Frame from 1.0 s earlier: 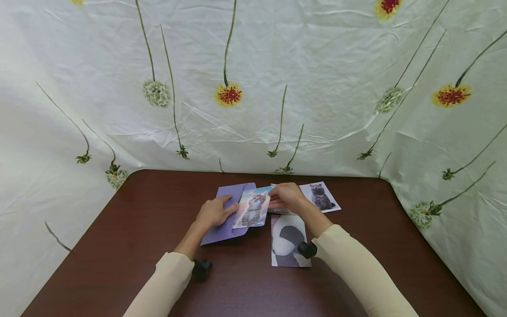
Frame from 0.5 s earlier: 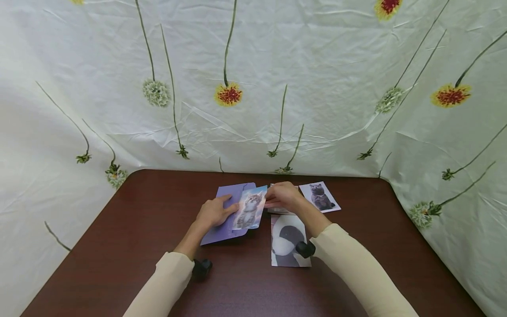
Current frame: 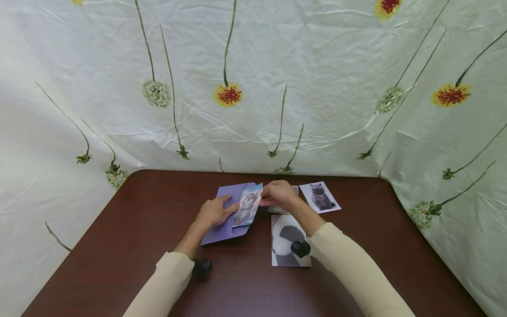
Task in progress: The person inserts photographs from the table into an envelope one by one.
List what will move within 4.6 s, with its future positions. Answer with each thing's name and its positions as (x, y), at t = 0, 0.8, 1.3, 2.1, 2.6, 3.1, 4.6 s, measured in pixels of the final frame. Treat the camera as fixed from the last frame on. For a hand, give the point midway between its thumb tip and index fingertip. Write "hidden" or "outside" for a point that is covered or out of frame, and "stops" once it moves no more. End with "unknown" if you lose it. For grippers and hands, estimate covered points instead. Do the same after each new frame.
right hand: (251, 193) (242, 196) (240, 197) (239, 201) stops

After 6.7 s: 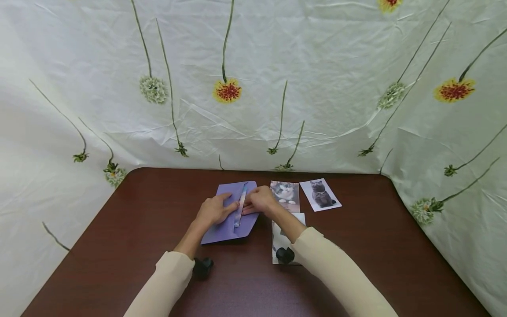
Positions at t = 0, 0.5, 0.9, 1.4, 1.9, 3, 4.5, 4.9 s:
right hand: (235, 199) (250, 193) (265, 189) (287, 184) (311, 184) (336, 192) (324, 194) (322, 193)

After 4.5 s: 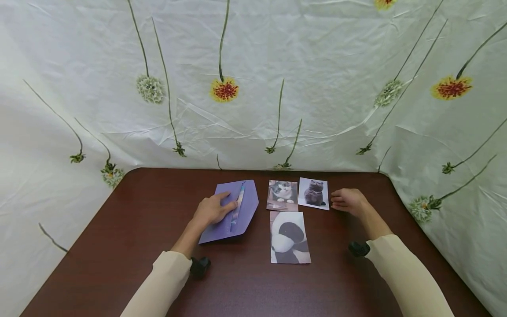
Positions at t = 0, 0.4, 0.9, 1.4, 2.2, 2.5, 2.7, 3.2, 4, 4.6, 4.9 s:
dark gray cat photo with white background: (314, 194) (313, 193) (315, 191) (315, 189) (314, 190) (312, 189) (312, 188) (318, 187) (315, 183) (302, 184) (295, 186)
right hand: (323, 193) (320, 192) (320, 191) (319, 191) (314, 190) (313, 188) (314, 187) (318, 187) (317, 184) (305, 183) (298, 184)

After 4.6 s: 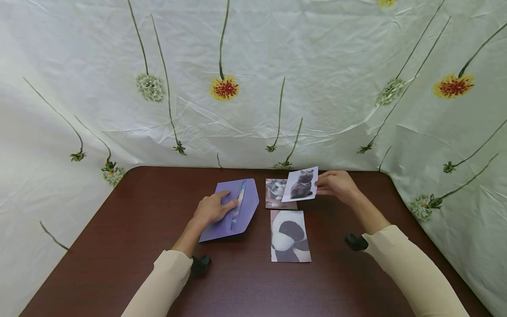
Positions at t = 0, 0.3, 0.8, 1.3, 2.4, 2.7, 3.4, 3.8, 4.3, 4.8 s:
dark gray cat photo with white background: (300, 185) (294, 186) (285, 188) (271, 190) (249, 201) (248, 201) (242, 203) stops
right hand: (305, 181) (299, 182) (290, 183) (276, 185) (254, 193) (250, 193) (238, 199) (236, 199) stops

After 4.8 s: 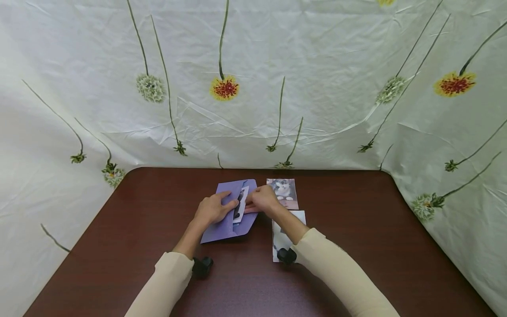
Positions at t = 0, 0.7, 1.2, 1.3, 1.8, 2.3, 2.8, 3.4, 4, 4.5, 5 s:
right hand: (235, 200) (233, 199) (233, 200) (233, 200) (231, 198) (231, 198) (230, 198) (237, 196) (262, 193) (281, 197) (294, 207)

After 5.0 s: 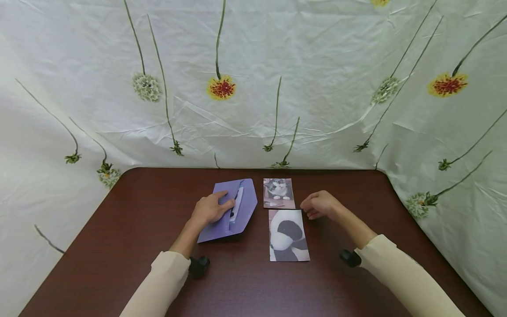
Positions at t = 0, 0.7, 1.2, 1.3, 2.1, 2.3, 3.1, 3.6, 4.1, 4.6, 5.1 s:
black and white panda photo: (288, 235) (288, 235) (292, 233) (292, 231) (290, 226) (288, 220) (268, 196) (252, 197) (244, 201) (238, 200) (236, 202)
right hand: (291, 206) (289, 211) (289, 212) (289, 211) (291, 204) (291, 199) (283, 180) (268, 181) (257, 184) (250, 185) (243, 187)

